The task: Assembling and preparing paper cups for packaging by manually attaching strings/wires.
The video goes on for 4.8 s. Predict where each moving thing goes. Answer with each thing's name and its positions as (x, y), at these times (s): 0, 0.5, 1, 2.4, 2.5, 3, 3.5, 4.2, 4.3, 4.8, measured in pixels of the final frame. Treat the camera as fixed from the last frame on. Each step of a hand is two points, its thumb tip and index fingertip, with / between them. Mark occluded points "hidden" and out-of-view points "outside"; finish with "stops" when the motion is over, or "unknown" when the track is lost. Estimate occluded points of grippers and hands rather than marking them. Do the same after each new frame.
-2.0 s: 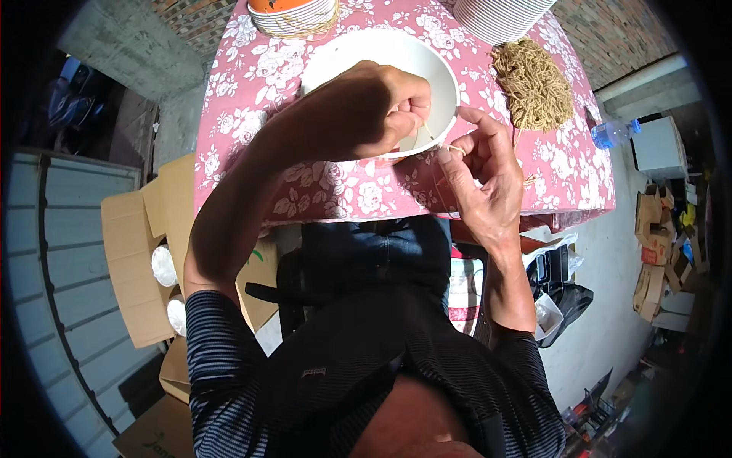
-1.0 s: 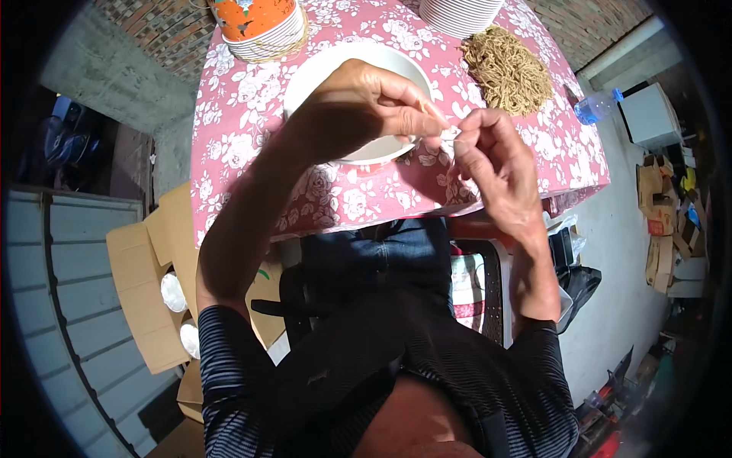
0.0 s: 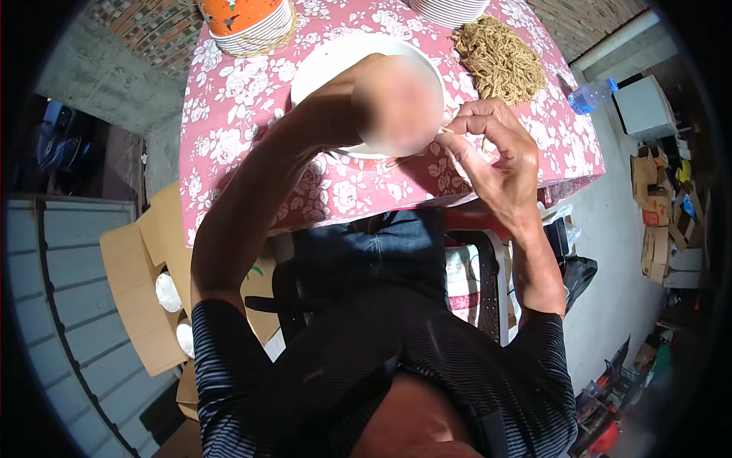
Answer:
piece of twine: (443, 135) (437, 143) (456, 134) (446, 133) (445, 134) (451, 130) (458, 128) (460, 125) stops
left hand: (440, 118)/(425, 129) (435, 123)/(442, 106) (443, 135)/(443, 120) (442, 114)/(434, 125) (441, 112)/(432, 122) (451, 118)/(437, 120) (454, 128)/(444, 118) (451, 119)/(441, 110) (449, 120)/(442, 112) (448, 113)/(449, 102)
right hand: (441, 144)/(451, 131) (444, 155)/(445, 149) (460, 133)/(455, 129) (466, 137)/(463, 127) (465, 141)/(458, 129) (454, 131)/(459, 131) (458, 131)/(453, 133) (458, 129)/(459, 128) (458, 130)/(462, 130) (462, 128)/(465, 125)

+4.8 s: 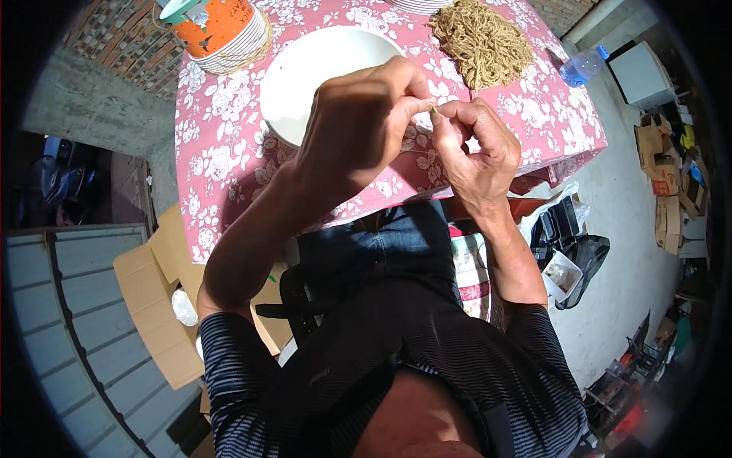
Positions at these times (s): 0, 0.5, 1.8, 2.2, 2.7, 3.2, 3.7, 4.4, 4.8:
orange paper bucket: (335, 86) (337, 87) (334, 87) (337, 82) (335, 79) (357, 79) (347, 77) (346, 93) (338, 80)
piece of twine: (435, 110) (432, 109) hidden (418, 127) (412, 121) (445, 157) (484, 121) (465, 93) (414, 177)
left hand: (420, 103)/(420, 92) (415, 113)/(410, 104) (394, 98)/(409, 98) (423, 116)/(416, 99) (411, 92)/(405, 95) (434, 124)/(435, 111) (391, 126)/(415, 112) (258, 105)/(283, 103) (420, 104)/(420, 110)
right hand: (440, 116)/(442, 113) (436, 113)/(439, 107) (446, 113)/(450, 113) (451, 113)/(455, 114) (413, 132)/(404, 132) (477, 115)/(461, 129) (562, 125)/(546, 135) (516, 97)/(522, 95) (445, 173)/(437, 153)

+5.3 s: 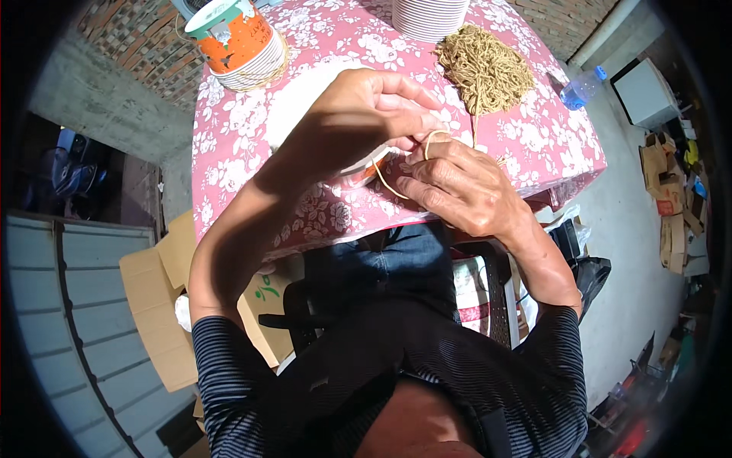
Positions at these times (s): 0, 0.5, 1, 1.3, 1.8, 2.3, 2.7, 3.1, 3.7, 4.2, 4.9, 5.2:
orange paper bucket: (337, 119) (335, 118) (337, 117) (331, 120) (323, 108) (323, 109) (313, 102) (332, 99) (334, 100) (339, 98) (326, 110) (348, 90)
piece of twine: (398, 192) (403, 197) (419, 186) (405, 151) (425, 149) (420, 154) (397, 163) (368, 160) (369, 161) (368, 162) (368, 156) (363, 172)
left hand: (434, 121)/(430, 116) (431, 133)/(434, 109) (438, 116)/(437, 96) (427, 111)/(426, 91) (387, 117)/(376, 73) (374, 129)/(377, 105) (349, 137)/(351, 115) (350, 137)/(356, 113) (351, 135)/(356, 105) (358, 124)/(372, 110) (349, 102)/(351, 119) (379, 103)/(385, 118)
right hand: (424, 197)/(411, 182) (425, 208)/(419, 194) (437, 135)/(427, 109) (422, 131)/(408, 120) (462, 121)/(447, 124) (453, 126)/(436, 133) (426, 134)/(413, 144) (386, 145)/(383, 146) (384, 142)/(384, 143) (383, 138)/(383, 140) (383, 147)/(379, 163) (380, 149)/(376, 167)

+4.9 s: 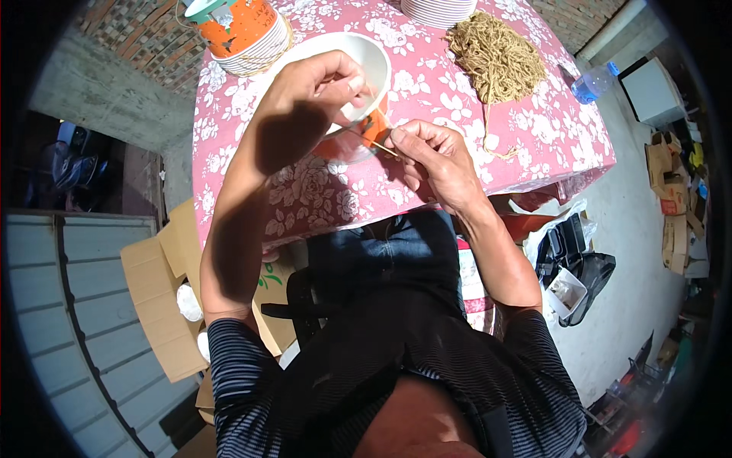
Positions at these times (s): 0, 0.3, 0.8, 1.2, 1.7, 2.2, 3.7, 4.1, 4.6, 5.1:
orange paper bucket: (334, 94) (358, 74) (357, 59) (345, 95) (367, 107) (392, 127) (408, 121) (390, 120) (381, 121) (380, 120)
piece of twine: (377, 143) (373, 160) (401, 113) (419, 105) (403, 54) (372, 51) (444, 114) (428, 118) (419, 128) (415, 130)
left hand: (358, 86)/(360, 104) (392, 87)/(397, 104) (420, 87)/(408, 84) (433, 42)/(426, 34) (414, 3)/(408, 7) (379, 26)/(375, 38) (398, 26)/(402, 33) (374, 21)/(377, 17) (382, 33)/(380, 19) (395, 42)/(394, 29)
right hand: (394, 134)/(389, 151) (390, 137)/(386, 155) (403, 118)/(406, 137) (437, 69)/(432, 90) (431, 12)/(420, 25) (398, 16)/(392, 27) (412, 34)/(410, 35) (412, 37)/(411, 41) (401, 38)/(407, 38) (404, 34)/(404, 36)

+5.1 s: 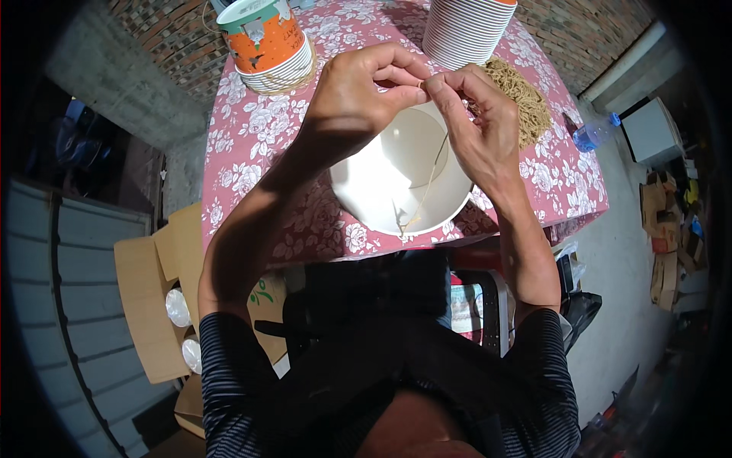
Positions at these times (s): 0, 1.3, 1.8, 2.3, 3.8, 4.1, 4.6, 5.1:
orange paper bucket: (401, 164) (422, 164) (411, 160) (410, 162) (450, 168) (465, 143) (469, 132) (439, 141)
piece of twine: (432, 177) (440, 185) (434, 183) (436, 185) (496, 135) (499, 79) (457, 61) (498, 143)
left hand: (426, 92)/(425, 78) (417, 81)/(419, 78) (414, 86)/(416, 87) (416, 85)/(422, 86) (440, 89)/(432, 82) (429, 93)/(419, 92) (414, 165)/(440, 158) (377, 168)/(378, 167)
right hand: (436, 86)/(434, 86) (441, 92)/(440, 84) (435, 87)/(436, 83) (437, 90)/(438, 86) (474, 64)/(472, 88) (514, 56)/(512, 76) (460, 57)/(456, 71) (466, 76)/(467, 90)

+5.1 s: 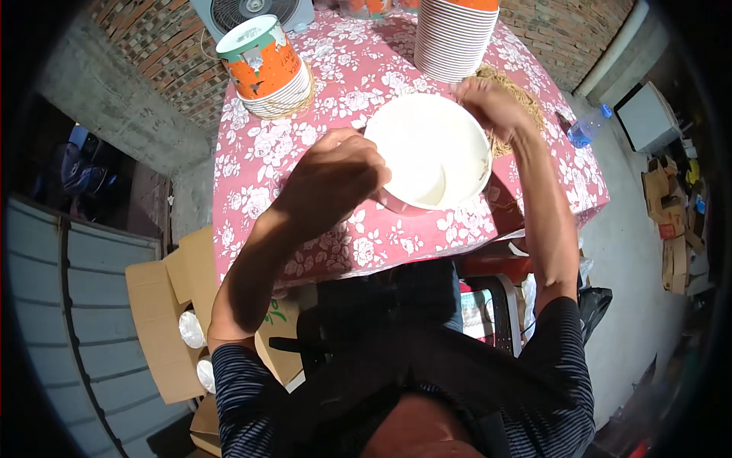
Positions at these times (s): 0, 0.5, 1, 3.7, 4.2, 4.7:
orange paper bucket: (427, 155) (380, 156) (229, 40) (260, 50) stops
orange paper bucket: hidden outside outside hidden (379, 134) (399, 126)
left hand: (375, 185)/(375, 184) (318, 139)/(322, 136) (192, 98)/(172, 75) outside (337, 175)/(348, 155) (404, 193)/(397, 179)
right hand: (454, 88)/(456, 101) (423, 140)/(417, 105) (279, 9)/(270, 17) outside (517, 186)/(516, 182) (528, 150)/(529, 153)

